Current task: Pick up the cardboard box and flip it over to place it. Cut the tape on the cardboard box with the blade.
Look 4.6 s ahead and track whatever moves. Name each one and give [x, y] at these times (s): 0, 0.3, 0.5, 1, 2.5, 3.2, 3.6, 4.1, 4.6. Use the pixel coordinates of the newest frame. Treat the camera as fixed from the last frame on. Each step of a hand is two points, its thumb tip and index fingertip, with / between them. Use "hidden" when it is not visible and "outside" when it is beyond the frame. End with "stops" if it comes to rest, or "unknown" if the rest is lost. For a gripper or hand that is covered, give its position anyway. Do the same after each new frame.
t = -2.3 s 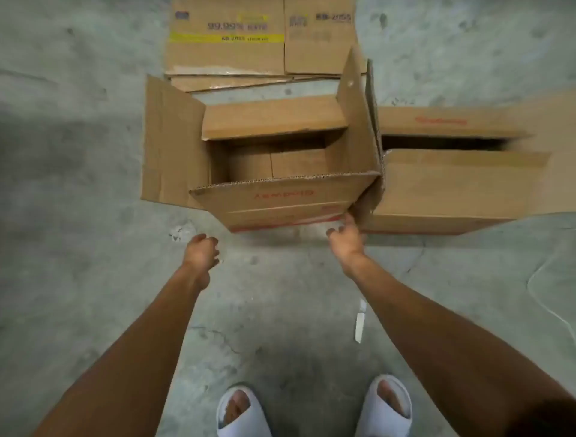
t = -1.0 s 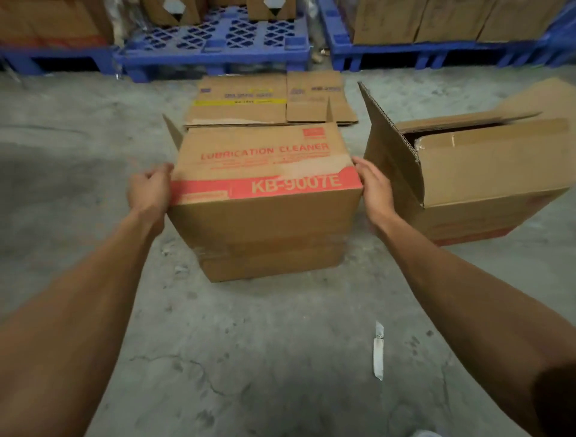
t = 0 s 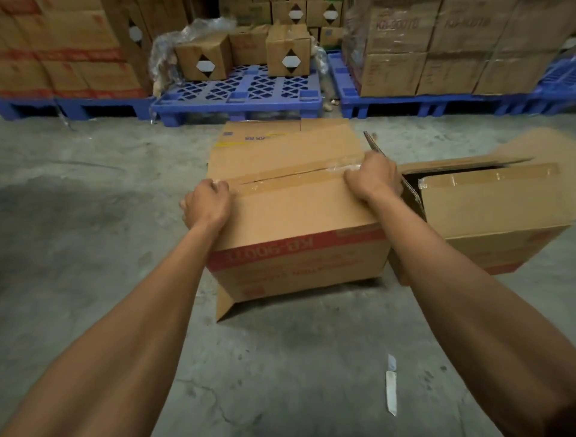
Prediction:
cardboard box with red print: [297, 212] [277, 225] [277, 230] [280, 249] [280, 267] [293, 269] stops
utility blade with white handle: [392, 386] [392, 386] [392, 386] [392, 386] [308, 212] [219, 244] [215, 246] [212, 250] [263, 247]
left hand: [217, 181]/[213, 184] [214, 210]/[201, 208] [228, 224]/[214, 223] [288, 216]/[276, 201] [238, 240]/[212, 243] [206, 259]/[215, 257] [203, 259]/[215, 262] [205, 256]/[213, 264] [204, 256]/[205, 270]
right hand: [351, 171]/[362, 160] [324, 203]/[337, 188] [332, 219]/[340, 200] [338, 225]/[344, 220] [314, 218]/[316, 217] [226, 240]/[214, 240] [222, 241]/[208, 242] [218, 241]/[213, 244] [244, 237]/[241, 246]

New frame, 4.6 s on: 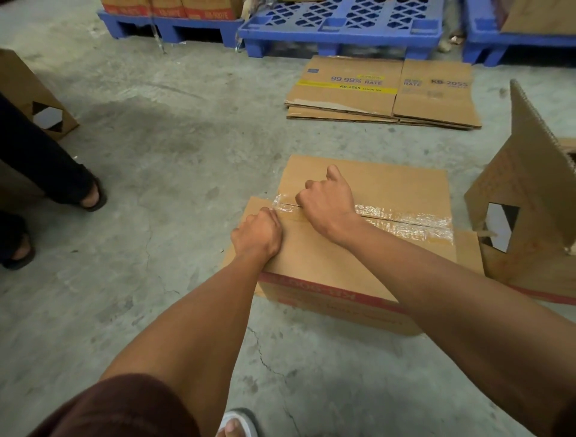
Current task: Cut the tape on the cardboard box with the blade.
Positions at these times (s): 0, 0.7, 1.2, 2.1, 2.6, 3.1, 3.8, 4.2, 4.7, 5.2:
cardboard box with red print: [360, 245] [360, 244] [347, 239] stops
utility blade with white handle: [335, 211] [434, 228] [452, 223] [482, 214] [481, 217] [480, 219] [479, 233] [489, 235] [485, 191] [487, 235]
left hand: [269, 206]/[267, 220] [318, 203]/[322, 186] [375, 212]/[356, 185] [389, 216]/[404, 202] [382, 218]/[396, 211] [380, 218]/[394, 211] [379, 217]/[392, 210] [380, 217]/[386, 211] [414, 232]/[403, 231] [417, 236]/[407, 225]
right hand: [316, 195]/[310, 204] [432, 220]/[414, 221] [418, 221]/[406, 220] [471, 213]/[460, 202] [474, 212]/[463, 204] [470, 214]/[462, 206] [456, 222]/[448, 222] [465, 224]/[458, 227] [459, 179]/[452, 181] [471, 220]/[461, 221]

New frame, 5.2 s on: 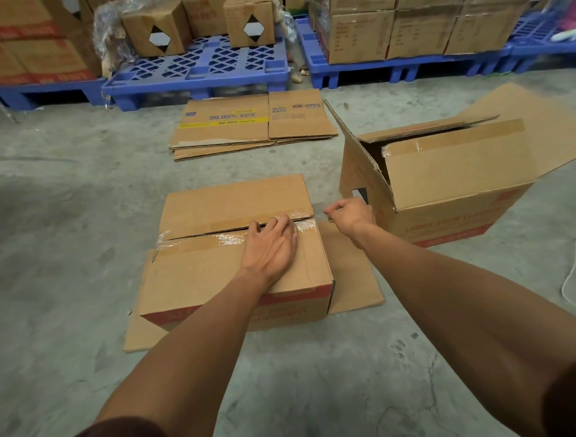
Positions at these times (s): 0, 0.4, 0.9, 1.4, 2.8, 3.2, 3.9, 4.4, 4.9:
cardboard box with red print: [239, 254] [239, 254] [238, 251] [229, 241] [220, 236] [214, 238] [220, 242] [204, 243] [197, 242]
utility blade with white handle: [326, 214] [317, 216] [319, 210] [304, 208] [258, 207] [259, 202] [278, 194] [250, 206] [247, 219]
left hand: [293, 232]/[286, 225] [292, 234]/[286, 229] [301, 224]/[292, 222] [294, 220]/[283, 212] [170, 236]/[113, 237] [169, 228]/[125, 230] [213, 248]/[206, 261] [238, 242]/[233, 228] [232, 239]/[233, 227]
right hand: [330, 207]/[324, 209] [319, 209]/[313, 207] [324, 206]/[317, 203] [308, 204]/[299, 203] [260, 210]/[260, 205] [259, 201]/[265, 209] [281, 197]/[285, 200] [253, 206]/[254, 209] [248, 217]/[244, 211]

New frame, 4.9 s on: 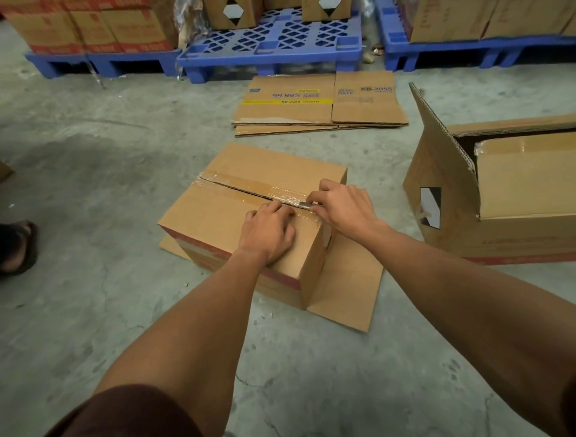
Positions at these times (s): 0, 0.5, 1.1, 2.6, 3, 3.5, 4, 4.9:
cardboard box with red print: [256, 221] [258, 223] [258, 222] [257, 227] [256, 225] [254, 227] [256, 224] [266, 211]
utility blade with white handle: [309, 205] [317, 210] [372, 220] [338, 215] [341, 201] [339, 208] [339, 215] [358, 217]
left hand: [290, 223]/[292, 211] [290, 222]/[292, 212] [297, 222]/[293, 203] [299, 223]/[294, 189] [310, 217]/[302, 199] [316, 206]/[305, 196] [319, 184]/[301, 178] [322, 259]/[299, 202]
right hand: [311, 204]/[307, 197] [318, 207]/[313, 204] [365, 210]/[367, 212] [340, 212]/[335, 213] [347, 200]/[338, 198] [343, 208]/[338, 205] [342, 216]/[340, 213] [361, 214]/[360, 217]

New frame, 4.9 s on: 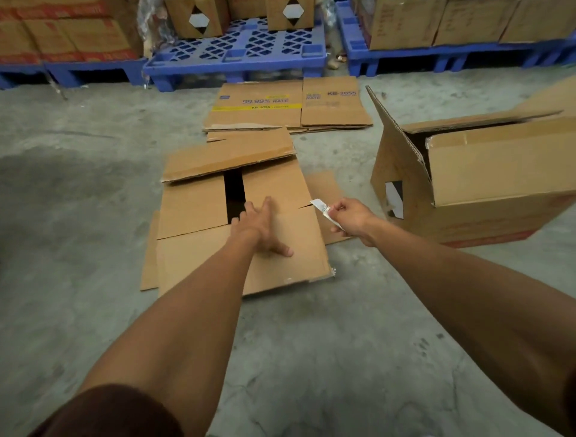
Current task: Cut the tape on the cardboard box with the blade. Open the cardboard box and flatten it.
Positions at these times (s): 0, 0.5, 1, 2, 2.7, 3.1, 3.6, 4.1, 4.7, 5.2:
cardboard box with red print: [239, 212] [237, 210] [232, 216] [245, 225] [240, 218] [247, 231] [245, 205] [250, 215] [261, 223] [261, 245]
utility blade with white handle: [326, 212] [365, 311] stops
left hand: [295, 254]/[271, 201] [289, 243]/[274, 204] [267, 223]/[243, 224] [281, 267]/[275, 247] [292, 248]/[284, 230] [225, 233]/[214, 202] [161, 174]/[170, 166] [185, 227]/[159, 217] [186, 223]/[180, 228] [173, 272]/[173, 249]
right hand: [329, 209]/[329, 212] [369, 307]/[368, 308] [296, 196]/[295, 203] [308, 211]/[311, 232] [309, 196]/[312, 206] [316, 201]/[315, 188] [331, 198]/[333, 187] [325, 192]/[336, 178] [328, 197]/[336, 188] [331, 136]/[349, 113]

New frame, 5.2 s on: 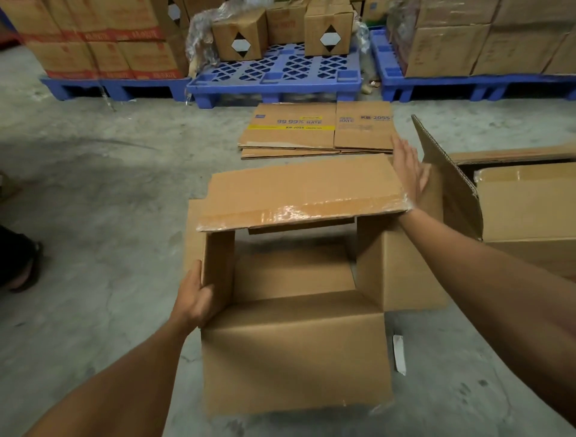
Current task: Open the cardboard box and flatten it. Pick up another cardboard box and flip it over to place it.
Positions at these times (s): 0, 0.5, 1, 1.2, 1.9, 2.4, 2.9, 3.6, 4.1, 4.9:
cardboard box with red print: [297, 266] [274, 262] [274, 236] [272, 237] [238, 231] [256, 263] [260, 259] [241, 259] [270, 254] [329, 252]
cardboard box with red print: [513, 212] [513, 212] [513, 212] [513, 212] [513, 212] [513, 212] [513, 212] [513, 212] [513, 212] [546, 216]
left hand: [210, 285]/[211, 262] [164, 193]/[148, 170] [185, 222]/[179, 220] [164, 224]/[175, 222] [185, 194]/[162, 186] [200, 268]/[189, 256] [231, 276]/[227, 257] [292, 299]/[291, 268] [373, 278]/[367, 256] [401, 197]/[401, 204]
right hand: [376, 163]/[395, 142] [342, 158]/[332, 156] [341, 211]/[334, 174] [348, 218]/[333, 178] [274, 203]/[292, 184] [250, 285]/[251, 264] [307, 278]/[314, 258] [320, 295]/[328, 278] [407, 288]/[402, 278] [546, 293]/[539, 271]

